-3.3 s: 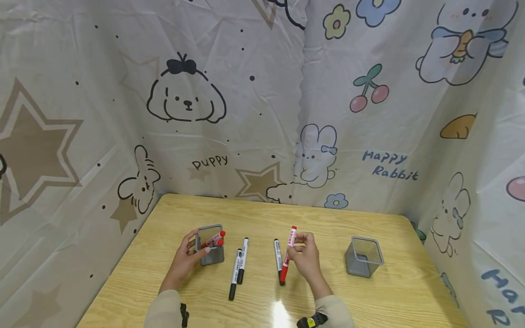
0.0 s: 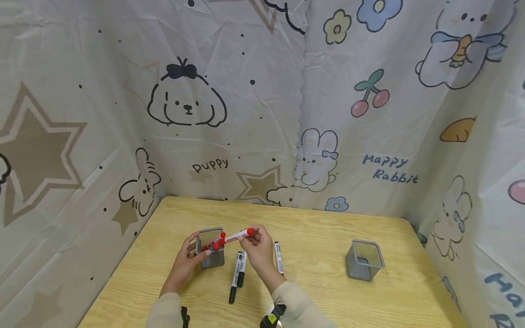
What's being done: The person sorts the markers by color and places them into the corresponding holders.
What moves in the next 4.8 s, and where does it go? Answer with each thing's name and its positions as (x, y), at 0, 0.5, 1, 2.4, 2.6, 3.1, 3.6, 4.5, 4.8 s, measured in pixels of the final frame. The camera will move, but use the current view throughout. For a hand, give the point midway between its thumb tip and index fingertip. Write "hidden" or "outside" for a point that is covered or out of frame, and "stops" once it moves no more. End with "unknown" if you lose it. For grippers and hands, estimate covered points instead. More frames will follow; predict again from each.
red-capped white marker: (234, 238) (226, 238) (220, 239) (214, 245) stops
left hand: (202, 238) (202, 238) (202, 238) (200, 238) (200, 237) (199, 237) (197, 238) (194, 248) (193, 247)
right hand: (238, 231) (229, 231) (222, 232) (217, 239) (218, 239) (223, 243) (227, 250) (262, 253) (270, 253)

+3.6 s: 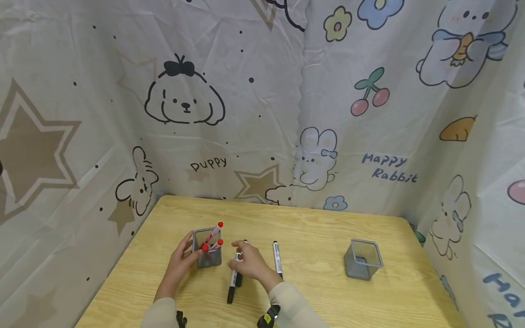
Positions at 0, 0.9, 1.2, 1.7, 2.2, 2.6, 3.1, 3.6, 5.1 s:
left hand: (195, 237) (192, 247) (192, 247) (200, 241) (211, 240) (222, 243) (233, 244) (244, 248) (246, 258)
right hand: (226, 250) (260, 253) (269, 252) (288, 248) (297, 249) (306, 250) (321, 250) (332, 250) (363, 255)

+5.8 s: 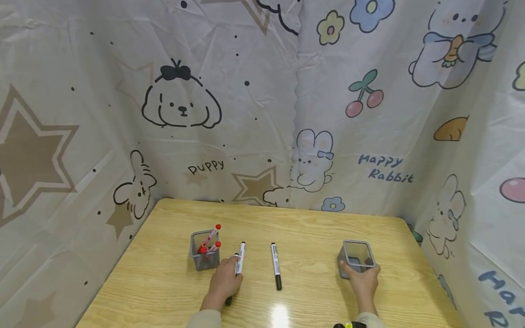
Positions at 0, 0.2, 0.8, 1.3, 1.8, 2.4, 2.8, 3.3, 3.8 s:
black-capped white marker: (233, 277) (233, 277) (232, 278) (233, 278) (235, 275) (247, 271) (260, 258) (274, 251) (285, 246)
left hand: (235, 262) (234, 262) (231, 263) (232, 264) (235, 258) (245, 253) (253, 248) (266, 242) (276, 238)

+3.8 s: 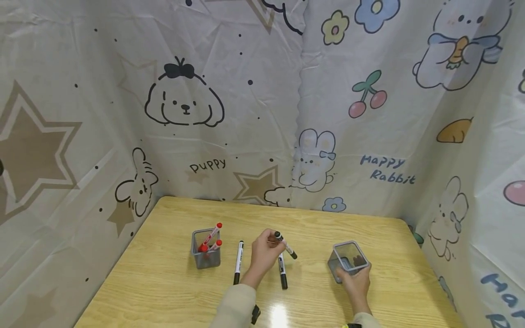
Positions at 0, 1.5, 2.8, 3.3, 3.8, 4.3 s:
black-capped white marker: (286, 246) (316, 243) (331, 250) (335, 253) (338, 259) (337, 259)
left hand: (277, 238) (303, 238) (319, 239) stops

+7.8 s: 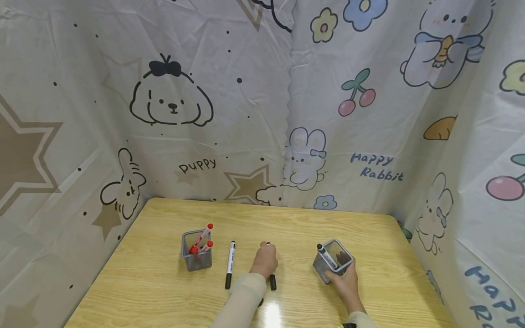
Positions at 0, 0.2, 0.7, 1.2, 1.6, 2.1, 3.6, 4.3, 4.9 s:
black-capped white marker: (271, 266) (271, 265) (274, 260) (279, 252) (285, 247) (292, 245) (308, 235) (316, 238) (319, 246)
left hand: (268, 254) (269, 253) (272, 247) (278, 237) (280, 227) (286, 225) (293, 224) (300, 227) (304, 233)

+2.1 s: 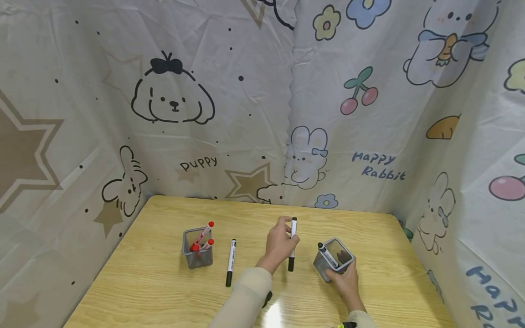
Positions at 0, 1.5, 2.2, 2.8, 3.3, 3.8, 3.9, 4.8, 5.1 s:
black-capped white marker: (293, 244) (309, 234) (317, 236) (320, 244) (322, 250) (325, 252) stops
left hand: (287, 224) (294, 223) (300, 226) (305, 231) (307, 235) (309, 238) (309, 239) (310, 245) (305, 249)

